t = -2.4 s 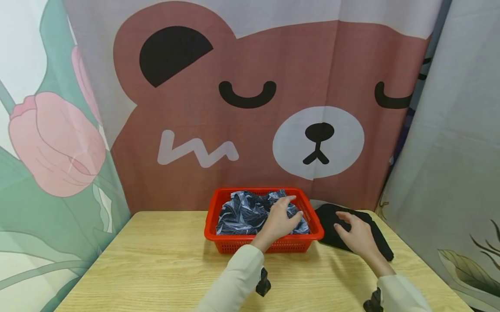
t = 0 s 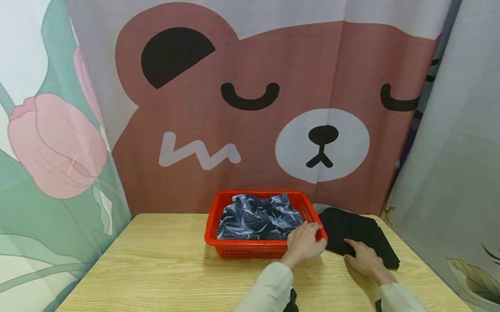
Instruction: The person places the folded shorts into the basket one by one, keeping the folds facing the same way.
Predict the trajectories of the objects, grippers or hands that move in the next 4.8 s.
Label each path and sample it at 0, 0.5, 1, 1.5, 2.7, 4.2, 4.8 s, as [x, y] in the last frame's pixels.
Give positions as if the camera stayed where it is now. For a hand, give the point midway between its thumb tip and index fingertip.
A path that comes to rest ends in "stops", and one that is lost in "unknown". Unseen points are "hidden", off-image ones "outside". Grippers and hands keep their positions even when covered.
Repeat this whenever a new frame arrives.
folded black shorts: [356, 233] [356, 233] [358, 234] [358, 235] [360, 247] [361, 270] [363, 277]
right hand: [348, 249] [350, 250] [350, 248] [350, 251] [357, 270] [364, 303] outside

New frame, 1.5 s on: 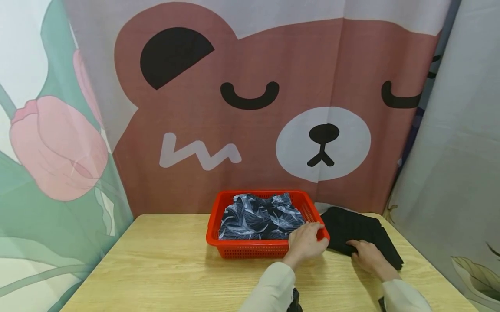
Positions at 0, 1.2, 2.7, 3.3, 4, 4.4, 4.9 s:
folded black shorts: [360, 234] [363, 246] [364, 269] [365, 276] [366, 285] stops
right hand: [353, 250] [360, 269] [367, 303] outside outside outside outside

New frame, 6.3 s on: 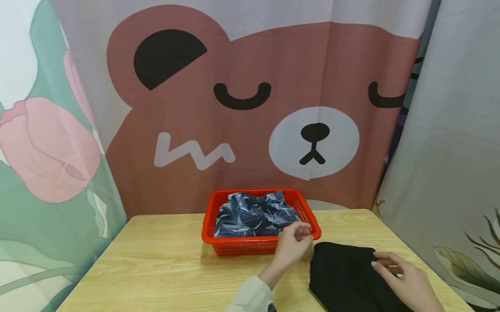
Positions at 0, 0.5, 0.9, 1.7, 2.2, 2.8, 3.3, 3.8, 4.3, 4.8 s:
left hand: [314, 233] [314, 248] [315, 259] [322, 270] [327, 269] [330, 267] [332, 264] [335, 269] stops
right hand: [376, 260] [391, 263] [394, 267] [389, 277] [391, 280] [388, 275] [385, 276] [383, 281] stops

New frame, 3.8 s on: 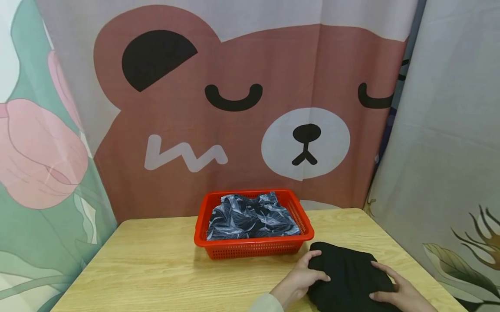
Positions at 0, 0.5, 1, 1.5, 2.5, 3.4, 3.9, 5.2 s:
folded black shorts: [350, 280] [351, 279] [353, 277] [359, 275] [350, 264] [334, 256] [319, 247] [278, 231]
left hand: [328, 269] [328, 270] [331, 270] [334, 266] [322, 248] [304, 239] [291, 231] [252, 219]
right hand: [375, 279] [374, 280] [378, 279] [384, 274] [373, 257] [354, 246] [341, 238] [301, 225]

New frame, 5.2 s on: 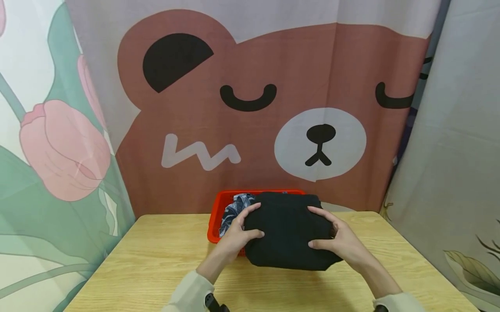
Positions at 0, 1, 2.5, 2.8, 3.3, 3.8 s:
folded black shorts: [290, 231] [271, 217] [265, 212] stops
left hand: [264, 218] [249, 206] [246, 206] [246, 208] [246, 211] [246, 213]
right hand: [313, 226] [293, 212] [284, 209] [284, 210] stops

